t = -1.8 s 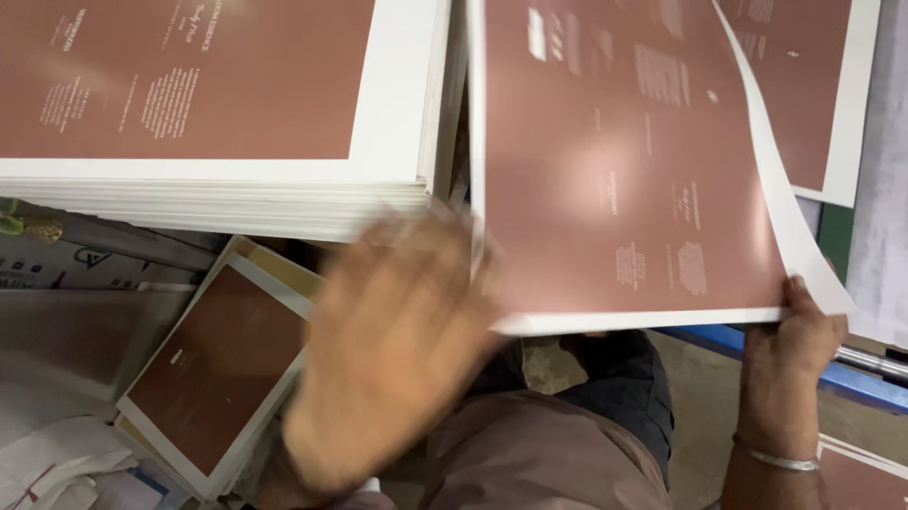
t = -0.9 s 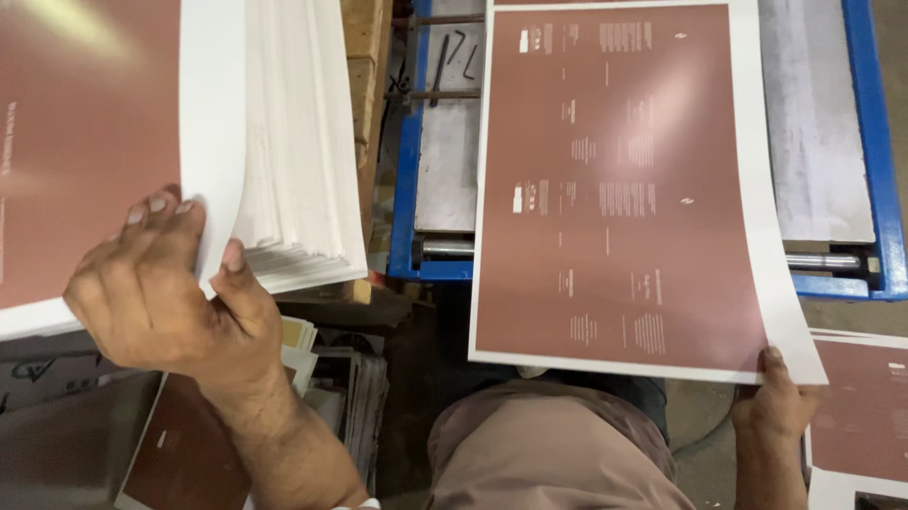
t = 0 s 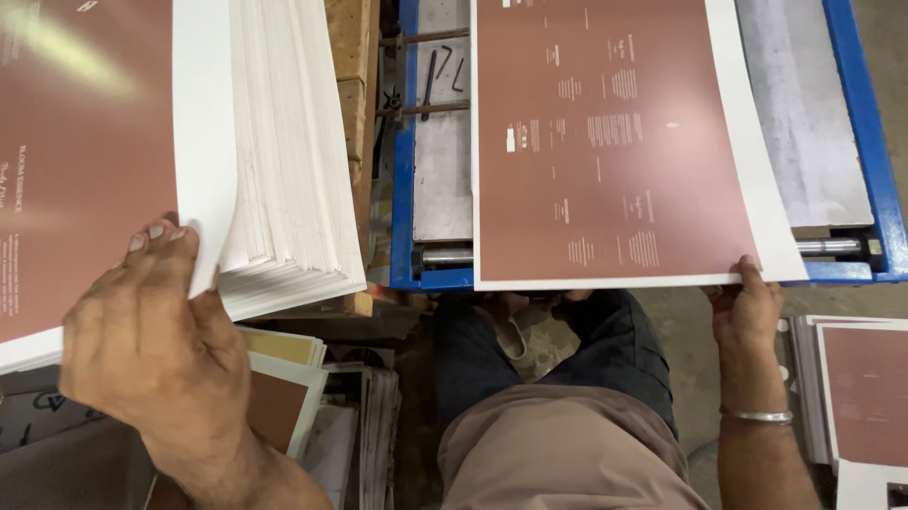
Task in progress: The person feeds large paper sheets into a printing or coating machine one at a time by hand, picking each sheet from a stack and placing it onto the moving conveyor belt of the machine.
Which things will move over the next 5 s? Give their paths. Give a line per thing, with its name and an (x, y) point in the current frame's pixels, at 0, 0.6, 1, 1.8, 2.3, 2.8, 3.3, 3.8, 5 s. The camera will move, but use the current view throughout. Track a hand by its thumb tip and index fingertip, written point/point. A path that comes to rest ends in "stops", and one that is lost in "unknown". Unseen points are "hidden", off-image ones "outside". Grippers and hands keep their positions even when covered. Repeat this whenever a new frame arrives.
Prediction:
brown printed sheet with white border: (617, 120) (602, 84) (602, 84) (602, 84) (602, 84) hidden hidden hidden hidden
brown printed sheet with white border: (85, 135) (31, 121) (240, 196) (623, 128) (621, 178) (626, 175) (609, 123) (598, 76) hidden
brown printed sheet with white border: hidden (138, 199) (138, 199) (66, 167) (80, 165) (85, 147) (69, 160) (63, 133) (594, 115)
brown printed sheet with white border: hidden hidden hidden hidden hidden hidden hidden (183, 237) (63, 185)
left hand: (195, 289)/(185, 256) (32, 304)/(52, 284) (519, 308)/(497, 250) (242, 263)/(192, 237) (209, 266)/(185, 244) (202, 281)/(176, 246) (222, 287)/(187, 255) (111, 294)/(99, 268) (233, 272)/(174, 231)
right hand: (748, 257)/(743, 252) (706, 289)/(689, 282) (605, 293)/(566, 240) (769, 255)/(781, 245) (776, 330)/(786, 316) (783, 327)/(792, 318) (736, 264)/(727, 265) (698, 271)/(679, 264) (763, 231)/(777, 216)

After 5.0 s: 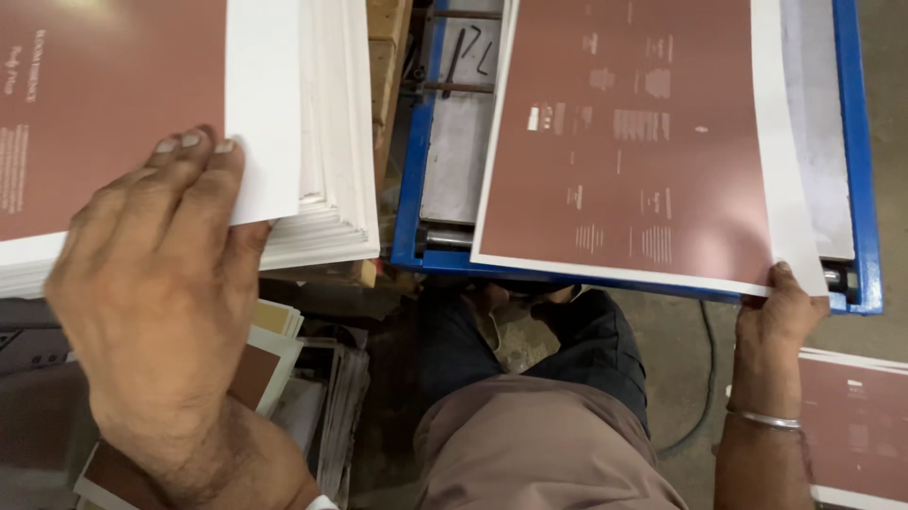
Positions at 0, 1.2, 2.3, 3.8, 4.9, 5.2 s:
brown printed sheet with white border: (638, 120) (646, 166) (674, 109) hidden hidden hidden
brown printed sheet with white border: (113, 85) (117, 65) (186, 174) (662, 174) (688, 124) (699, 79)
brown printed sheet with white border: hidden hidden outside (121, 48) (146, 55) (159, 57)
left hand: (273, 212)/(224, 156) (255, 239)/(191, 198) (474, 233)/(450, 197) (250, 225)/(185, 180) (221, 241)/(180, 240) (201, 269)/(158, 217)
right hand: (781, 264)/(797, 251) (787, 325)/(793, 317) (662, 271)/(620, 233) (774, 352)/(785, 343) (762, 290)/(750, 283) (748, 298)/(729, 292)

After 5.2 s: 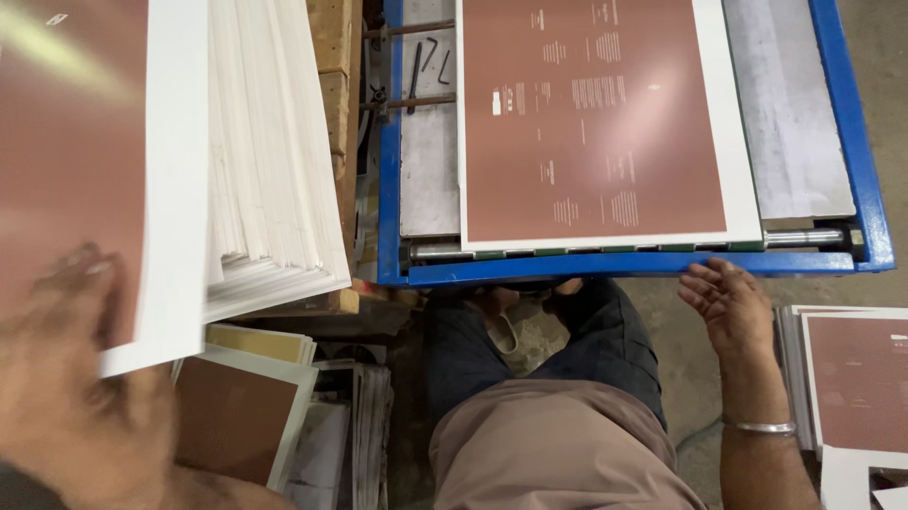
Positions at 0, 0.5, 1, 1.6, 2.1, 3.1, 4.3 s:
brown printed sheet with white border: (78, 149) (108, 205) (434, 161) (610, 121) (603, 171) (594, 100) (548, 71)
brown printed sheet with white border: hidden hidden (14, 190) (39, 187) (56, 155) (29, 181) (477, 136)
left hand: (159, 337)/(112, 294) (290, 331)/(236, 272) (464, 397)/(397, 315) (181, 245)/(167, 239) (207, 285)/(151, 241) (202, 276)/(148, 247) (433, 374)/(367, 305)
right hand: (732, 262)/(714, 259) (645, 229)/(610, 206) (671, 190)/(676, 170) (753, 247)/(766, 233) (750, 331)/(759, 318) (737, 251)/(723, 246) (687, 179)/(690, 151)

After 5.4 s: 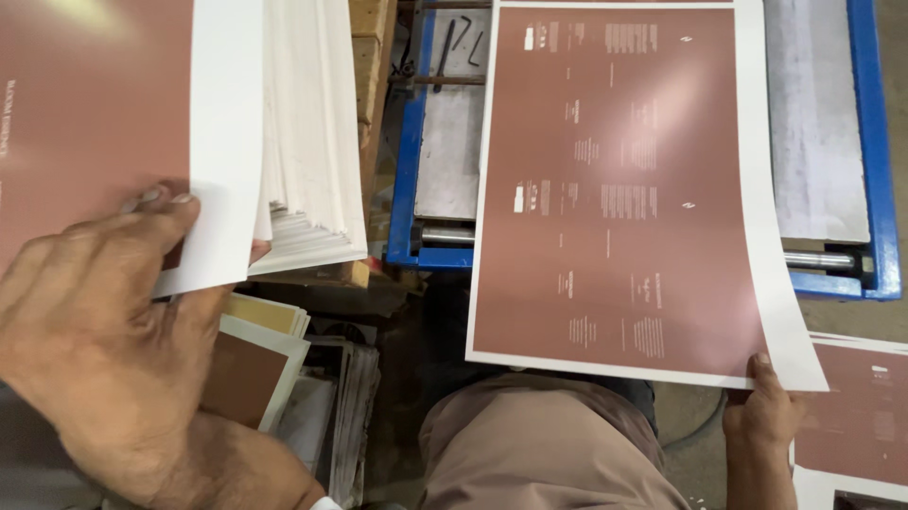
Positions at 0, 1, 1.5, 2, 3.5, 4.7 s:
brown printed sheet with white border: (631, 187) (640, 126) (712, 111) (712, 111) (712, 111) hidden
brown printed sheet with white border: (92, 113) (135, 124) (109, 79) (390, 239) (637, 204) (611, 89)
brown printed sheet with white border: hidden hidden (183, 169) (183, 169) (83, 118) (55, 132)
left hand: (238, 261)/(178, 215) (197, 307)/(149, 262) (238, 330)/(185, 266) (540, 439)/(490, 351) (195, 256)/(174, 198) (160, 255)/(122, 210)
right hand: (764, 360)/(777, 343) (761, 285)/(742, 282) (696, 268)/(666, 250) (678, 218)/(678, 199) (774, 364)/(787, 351) (699, 294)/(685, 289)

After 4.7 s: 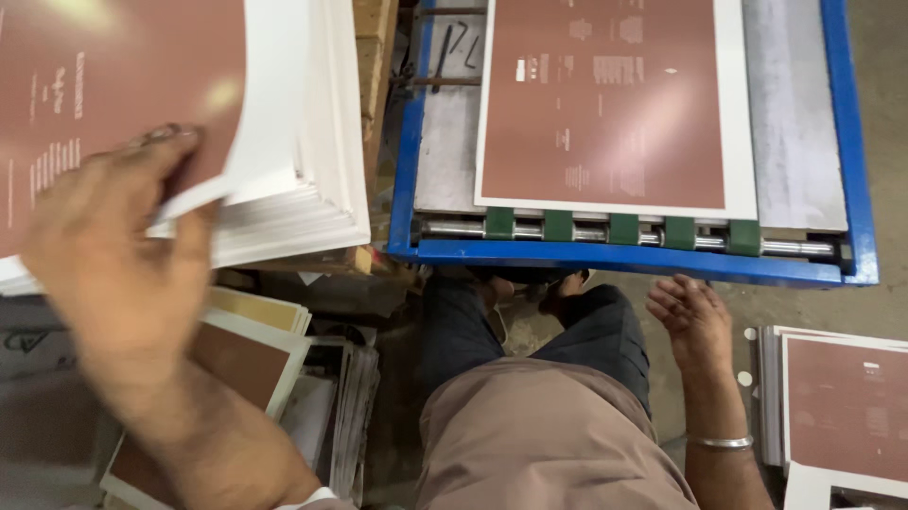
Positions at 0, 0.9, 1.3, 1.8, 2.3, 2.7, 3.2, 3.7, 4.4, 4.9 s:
brown printed sheet with white border: (121, 92) (587, 110) (635, 128) (614, 132) (629, 141) (646, 104) (736, 16) stops
brown printed sheet with white border: hidden (158, 95) (159, 93) (159, 92) (166, 75) (171, 80) (246, 35) (323, 89) (624, 110) (617, 187)
brown printed sheet with white border: hidden hidden hidden hidden hidden hidden hidden hidden (198, 30) (153, 60)
left hand: (204, 209)/(168, 172) (412, 280)/(341, 209) (247, 174)/(240, 164) (272, 198)/(219, 169) (244, 208)/(202, 187) (262, 223)/(220, 216) (440, 232)/(409, 192) (503, 272)/(492, 205) (250, 200)/(195, 161) (231, 201)/(189, 162)
right hand: (694, 284)/(680, 281) (719, 240)/(739, 224) (749, 275)/(762, 266) (739, 291)/(756, 282) (745, 321)/(761, 309) (731, 267)/(726, 262) (681, 289)/(665, 282) (583, 277)/(542, 221) (743, 231)/(762, 221) (743, 343)/(754, 331)

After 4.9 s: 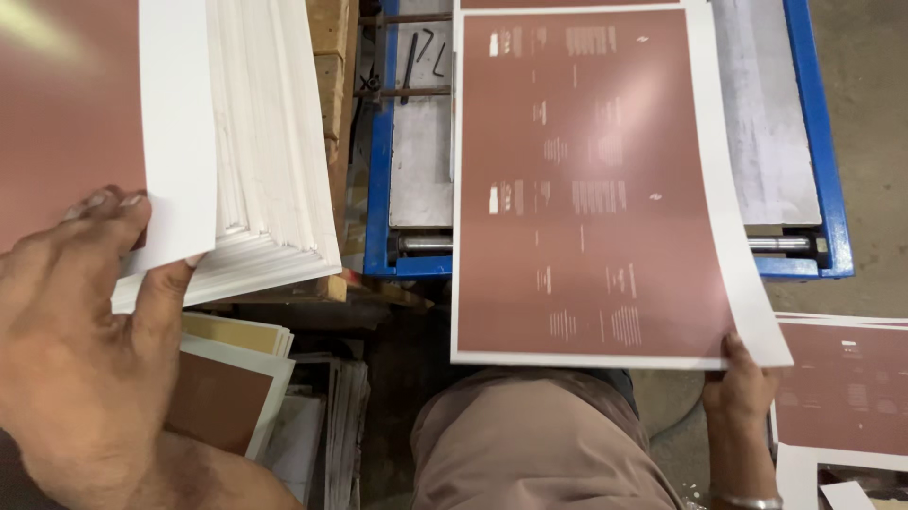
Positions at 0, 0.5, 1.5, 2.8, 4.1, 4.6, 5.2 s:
brown printed sheet with white border: (599, 187) (605, 181) (594, 90) stops
brown printed sheet with white border: (78, 120) (82, 122) hidden (596, 119) (599, 12) outside outside
brown printed sheet with white border: hidden hidden (158, 190) (43, 134) outside outside hidden
left hand: (185, 258)/(131, 225) (183, 288)/(146, 276) (253, 266)/(194, 209) (193, 231)/(140, 199) (156, 20)/outside outside (270, 53)/(233, 3)
right hand: (734, 336)/(745, 323) (746, 328)/(753, 320) (644, 269)/(627, 263) (751, 244)/(764, 230) (742, 228)/(747, 222) (640, 277)/(635, 297) outside

